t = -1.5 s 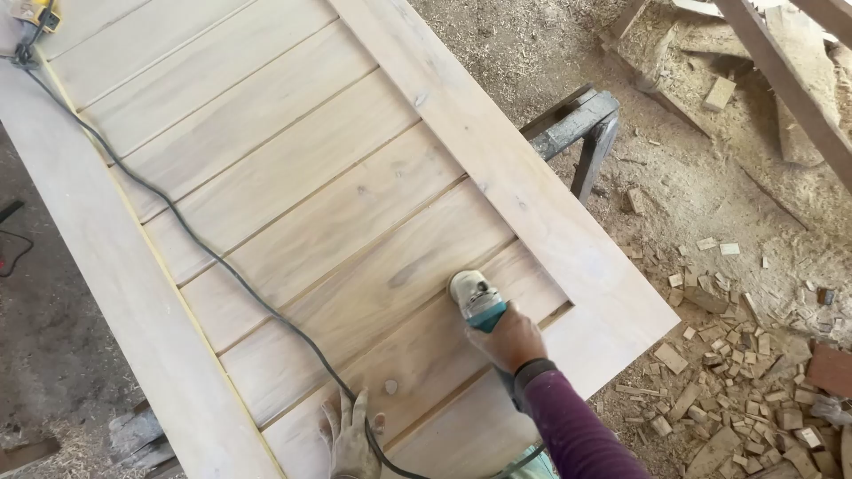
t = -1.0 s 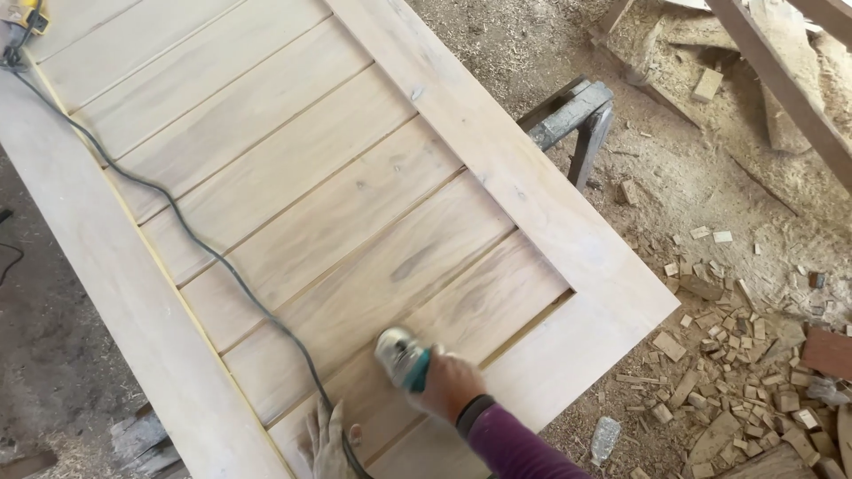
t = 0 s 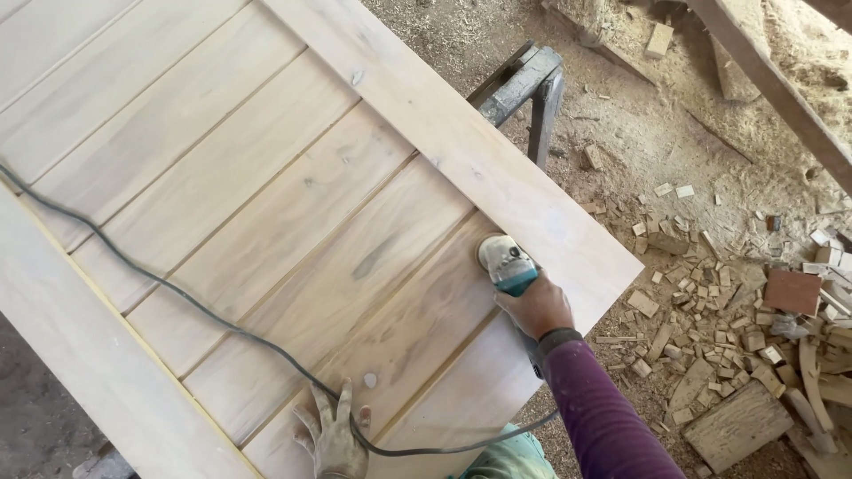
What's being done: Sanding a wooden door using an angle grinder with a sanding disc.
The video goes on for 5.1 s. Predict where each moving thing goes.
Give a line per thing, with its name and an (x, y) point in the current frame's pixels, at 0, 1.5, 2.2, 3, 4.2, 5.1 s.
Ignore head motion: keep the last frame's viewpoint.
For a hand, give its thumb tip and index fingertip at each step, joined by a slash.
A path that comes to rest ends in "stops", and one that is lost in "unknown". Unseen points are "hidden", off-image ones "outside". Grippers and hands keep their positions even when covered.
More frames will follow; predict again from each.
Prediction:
teal angle grinder with sanding disc: (514, 274) (404, 398) (511, 278) (410, 329) (495, 300) (501, 352)
dark power cord: (240, 330) (240, 330) (269, 298) (221, 331) (208, 352) (214, 362)
left hand: (369, 406)/(349, 381) (335, 429)/(311, 405) (386, 371)/(368, 352) (330, 424)/(306, 406) (333, 443)/(310, 420) unknown
right hand: (498, 293)/(526, 275) (417, 423)/(430, 386) (503, 302)/(521, 281) (409, 353)/(430, 325) (478, 323)/(499, 309) (499, 376)/(512, 346)

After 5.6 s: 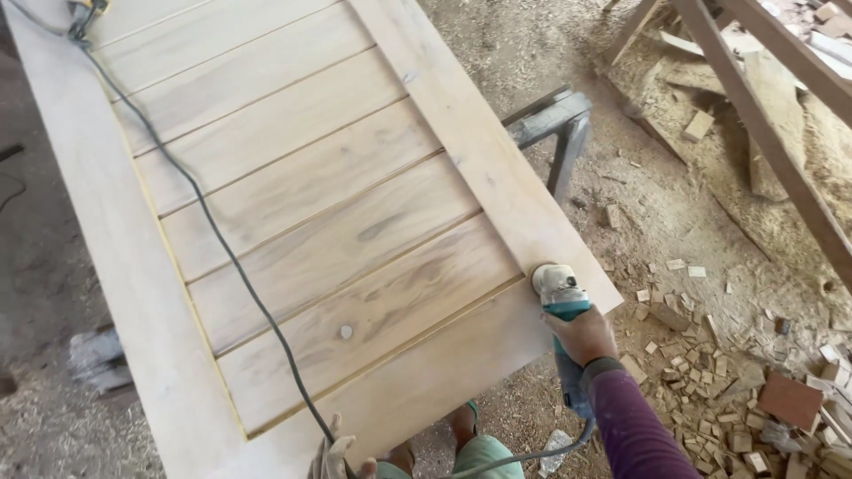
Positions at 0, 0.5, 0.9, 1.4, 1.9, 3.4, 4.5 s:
teal angle grinder with sanding disc: (566, 305) (445, 368) (387, 402) (306, 466) (379, 413) (332, 459) (485, 392)
dark power cord: (253, 293) (204, 364) (149, 445) (133, 463) (175, 428) (163, 449) (274, 372)
right hand: (544, 320)/(565, 322) (427, 391)/(463, 372) (369, 430)/(406, 404) outside/(327, 452) (373, 439)/(397, 409) outside/(351, 454) (470, 414)/(489, 394)

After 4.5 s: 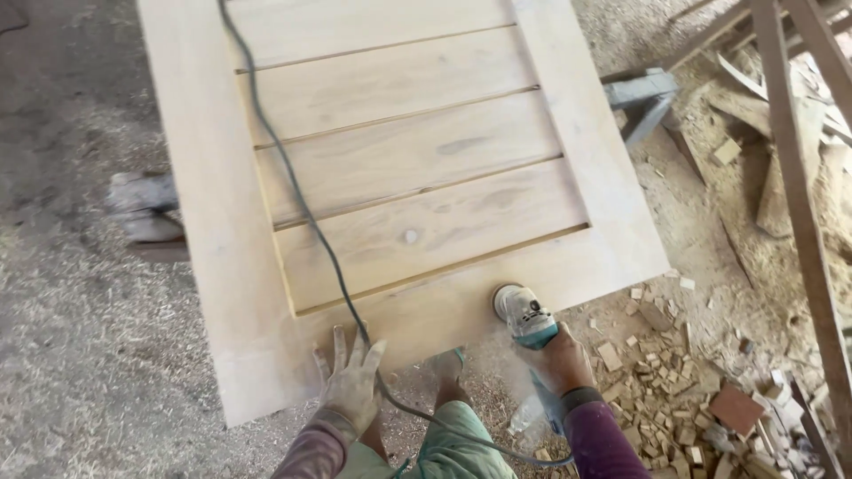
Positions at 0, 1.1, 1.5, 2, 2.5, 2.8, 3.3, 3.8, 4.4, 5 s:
teal angle grinder with sanding disc: (534, 329) (503, 313) (415, 345) (381, 379) (464, 358) (505, 346) (609, 317) (608, 300) (373, 359) (430, 348)
dark power cord: (335, 266) (314, 253) (281, 283) (266, 296) (311, 288) (327, 275) (346, 241) (346, 239) (257, 275) (290, 275)
left hand: (394, 375)/(380, 341) (362, 375)/(346, 347) (305, 383)/(293, 365) (297, 384)/(285, 370) (352, 384)/(339, 365) (374, 382)/(364, 357) (417, 382)/(401, 358) (409, 382)/(394, 363) (291, 388)/(274, 377) (338, 385)/(320, 376)
right hand: (517, 344)/(534, 332) (488, 332)/(509, 321) (405, 367)/(433, 346) (385, 406)/(400, 372) (453, 383)/(475, 356) (491, 367)/(513, 343) (589, 334)/(600, 326) (586, 315)/(596, 312) (368, 382)/(395, 354) (429, 367)/(447, 345)

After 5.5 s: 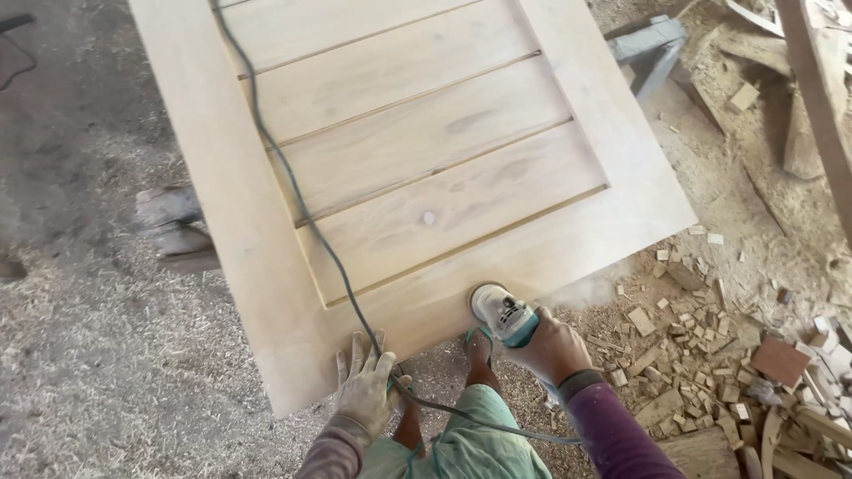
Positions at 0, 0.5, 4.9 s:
teal angle grinder with sanding disc: (515, 323) (618, 274) hidden
dark power cord: (341, 269) (336, 243) (479, 64)
left hand: (410, 375)/(390, 358) (418, 372)/(399, 353) (650, 179)/(645, 185)
right hand: (510, 348)/(528, 320) (596, 289)/(607, 283) unknown

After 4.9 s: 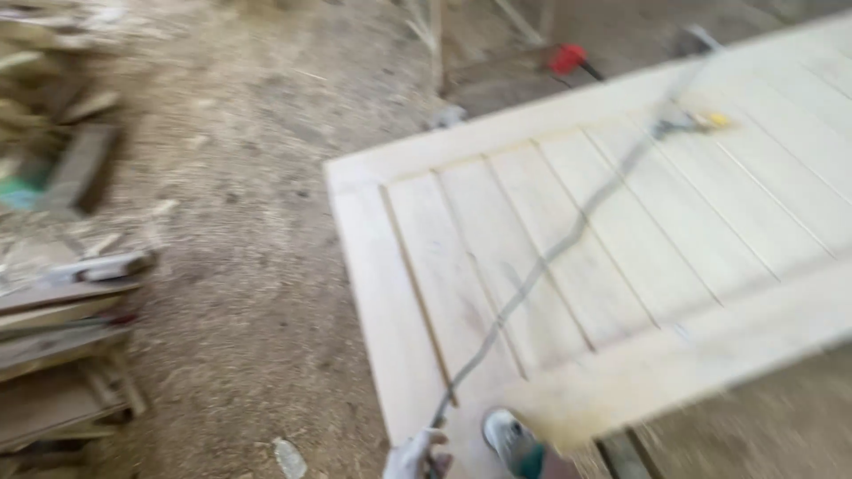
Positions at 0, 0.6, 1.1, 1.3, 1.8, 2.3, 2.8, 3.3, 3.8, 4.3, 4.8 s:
teal angle grinder with sanding disc: hidden (636, 385) (523, 456) (481, 471) (509, 471) (576, 461) (685, 416) (631, 434) (493, 475) (464, 472) (583, 434)
dark power cord: (546, 261) (530, 283) (513, 310) (510, 316) (508, 310) (499, 313) (500, 312) (495, 323) (470, 331) (462, 332) (487, 326)
left hand: (449, 442)/(442, 433) (454, 450)/(442, 437) (443, 457)/(434, 447) (427, 458)/(420, 451) (432, 473)/(422, 463) outside/(458, 476) outside (460, 471)/(445, 475) (417, 454)/(411, 456) (408, 448)/(403, 450) outside/(467, 448)

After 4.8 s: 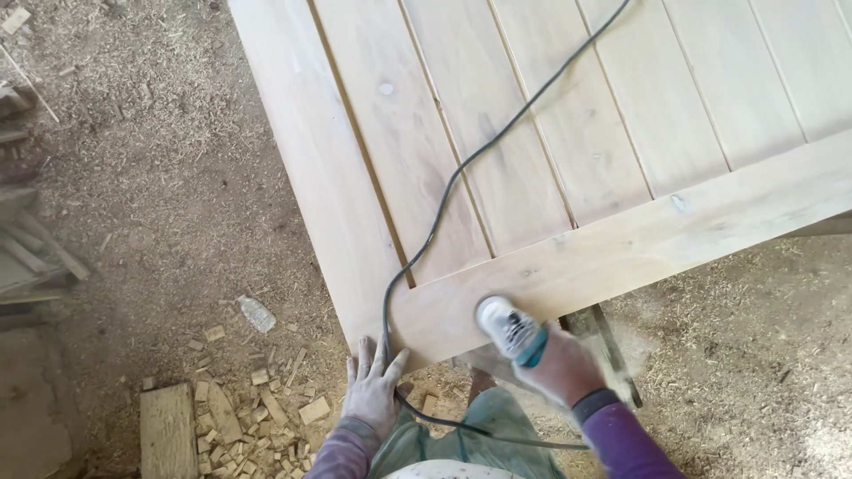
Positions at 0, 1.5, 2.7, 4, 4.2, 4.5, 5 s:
teal angle grinder with sanding disc: (523, 341) (401, 356) (548, 284) (506, 299) (521, 293) (563, 275) (598, 261)
dark power cord: (435, 224) (412, 224) (425, 214) (427, 208) (432, 202) (433, 198) (452, 185)
left hand: (410, 382)/(403, 350) (340, 361)/(337, 353) (375, 341)/(365, 331) (394, 351)/(381, 336) (394, 351)/(382, 335) (398, 349)/(385, 334) (397, 341)/(389, 330)
right hand: (518, 365)/(537, 340) (411, 380)/(428, 346) (533, 301)/(546, 293) (499, 323)/(522, 300) (514, 316)/(538, 293) (551, 298)/(571, 283) (577, 276)/(589, 270)

